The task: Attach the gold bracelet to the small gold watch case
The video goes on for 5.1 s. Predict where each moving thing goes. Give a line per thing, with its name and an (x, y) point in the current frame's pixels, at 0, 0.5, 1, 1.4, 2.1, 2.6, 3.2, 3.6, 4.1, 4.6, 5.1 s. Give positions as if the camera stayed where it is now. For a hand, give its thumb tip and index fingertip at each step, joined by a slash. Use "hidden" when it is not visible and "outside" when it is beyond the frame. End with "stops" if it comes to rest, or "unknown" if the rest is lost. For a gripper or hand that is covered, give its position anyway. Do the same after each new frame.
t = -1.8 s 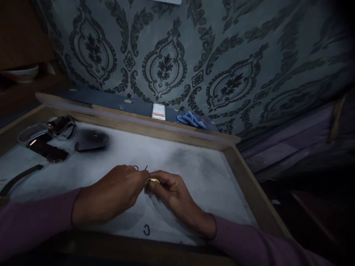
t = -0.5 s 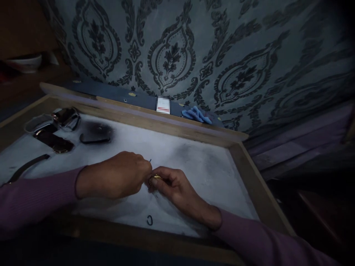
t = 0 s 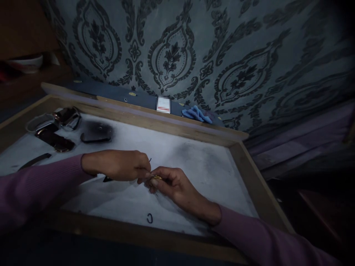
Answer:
small gold watch case: (156, 178) (157, 178) (156, 178) (155, 179) (155, 180) (157, 184) (158, 178) (162, 174) (162, 171) stops
thin silver spring bar tool: (149, 175) (149, 176) (149, 177) (149, 177) (149, 179) (149, 180) (151, 170) (154, 168) stops
left hand: (149, 175)/(138, 187) (145, 174)/(140, 186) (144, 173)/(138, 184) (144, 176)/(138, 188) (144, 176)/(138, 187) (145, 179)/(136, 187) (158, 177)/(153, 184) (156, 168)/(147, 180) (150, 171)/(149, 177) stops
right hand: (150, 179)/(143, 182) (150, 180)/(147, 183) (149, 179)/(149, 182) (148, 182)/(147, 184) (149, 182)/(148, 185) (149, 188)/(147, 189) (151, 182)/(151, 170) (154, 178)/(154, 177) (157, 174)/(150, 171) (156, 174)/(149, 173) (156, 175)/(150, 174)

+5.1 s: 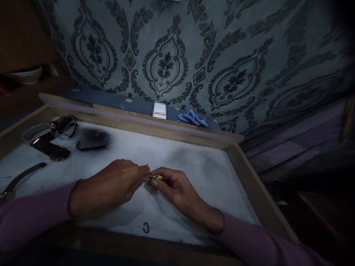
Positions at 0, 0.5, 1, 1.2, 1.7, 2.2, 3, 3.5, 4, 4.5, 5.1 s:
small gold watch case: (158, 177) (157, 178) (155, 180) (155, 181) (153, 184) (154, 184) (154, 183) (155, 182) (155, 182) (155, 182) (159, 178)
left hand: (143, 178)/(144, 184) (142, 178)/(142, 185) (145, 178)/(137, 189) (146, 179)/(137, 190) (146, 181)/(138, 192) (144, 179)/(139, 191) (137, 175)/(135, 186) (146, 177)/(138, 187) (145, 178)/(139, 188) (143, 178)/(137, 187) (139, 168)/(132, 177)
right hand: (150, 181)/(144, 181) (150, 181)/(143, 181) (148, 183)/(142, 185) (149, 185)/(142, 186) (146, 188)/(141, 190) (147, 188)/(143, 191) (146, 187)/(144, 192) (147, 186)/(143, 190) (147, 186)/(143, 189) (147, 186)/(143, 188) (149, 181)/(147, 184)

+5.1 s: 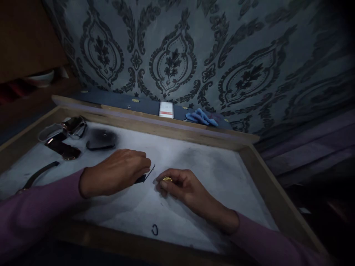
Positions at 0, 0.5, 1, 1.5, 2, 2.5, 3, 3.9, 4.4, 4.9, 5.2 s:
thin silver spring bar tool: hidden hidden (148, 174) hidden hidden hidden (148, 225) stops
flat black knife blade: (140, 179) (140, 179) (143, 173) (146, 168) (155, 175) stops
left hand: (147, 169)/(139, 178) (137, 177)/(138, 179) (125, 190)/(142, 186) (133, 175)/(139, 180) (151, 176)/(149, 186) (150, 177)/(149, 186) (150, 175)/(148, 187) (149, 176)/(148, 186) (148, 176)/(147, 186) (151, 176)/(150, 185) (153, 176)/(147, 186)

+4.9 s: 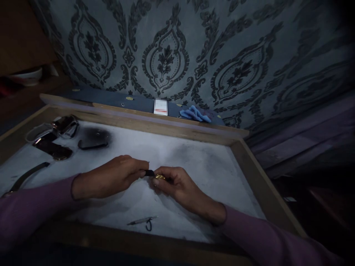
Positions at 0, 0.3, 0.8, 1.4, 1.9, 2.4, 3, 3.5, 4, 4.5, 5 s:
small gold watch case: (160, 177) (159, 177) (160, 177) (159, 176) (158, 174) (159, 169) (160, 168) (159, 169) stops
left hand: (144, 173)/(143, 182) (146, 173)/(141, 183) (147, 174)/(142, 184) (145, 171)/(141, 181) (134, 172)/(141, 181) (136, 178)/(146, 181) (128, 180)/(153, 172) (130, 180)/(153, 172) (128, 182)/(153, 169) (127, 181)/(152, 168) (129, 179)/(151, 171)
right hand: (151, 180)/(150, 186) (151, 180)/(150, 186) (151, 180)/(150, 186) (150, 179)/(150, 184) (151, 179)/(147, 175) (155, 173)/(150, 166) stops

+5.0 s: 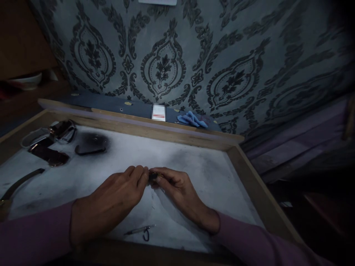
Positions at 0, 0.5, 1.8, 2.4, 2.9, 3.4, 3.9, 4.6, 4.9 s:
thin silver spring bar tool: (139, 230) (139, 230) (139, 230) (139, 230) (139, 230) (139, 230) (139, 230) (141, 228) (149, 227)
flat black knife blade: (151, 176) (151, 175) (148, 171) (148, 172) (149, 172) (144, 166) (139, 167) (128, 172) (128, 172)
left hand: (126, 186)/(148, 177) (126, 187)/(148, 179) (134, 173)/(137, 183) (132, 174)/(139, 182) (131, 177)/(140, 182) (129, 171)/(134, 176) (125, 170)/(130, 173) (136, 224)/(136, 231) (137, 218)/(140, 224)
right hand: (155, 178)/(147, 171) (155, 176)/(147, 170) (155, 176)/(147, 171) (155, 176)/(148, 174) (155, 176)/(148, 173) (154, 177)/(151, 175) (154, 179)/(150, 178) (154, 176)/(152, 176) (155, 176)/(153, 177)

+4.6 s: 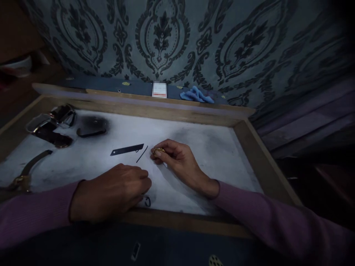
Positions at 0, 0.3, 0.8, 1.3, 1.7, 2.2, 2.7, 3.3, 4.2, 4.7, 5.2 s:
small gold watch case: (159, 150) (160, 149) (158, 150) (156, 159) stops
thin silver spring bar tool: (144, 196) (151, 195) (149, 148) (145, 154) (145, 155) (147, 158) (146, 157) stops
left hand: (139, 193)/(139, 198) (140, 188)/(143, 193) (145, 149)/(149, 154) (147, 151)/(143, 158) (146, 154)/(144, 162) (148, 156)/(149, 163) (149, 157)/(150, 163) (150, 159)/(148, 164) stops
right hand: (154, 152)/(152, 152) (154, 151)/(152, 153) (154, 152)/(152, 155) (152, 157)/(149, 162) (152, 162)/(149, 165) (151, 167)/(150, 166) (151, 166)/(151, 166) (151, 165)/(152, 167) (150, 165)/(153, 167) (150, 165)/(155, 169) (149, 165)/(156, 169)

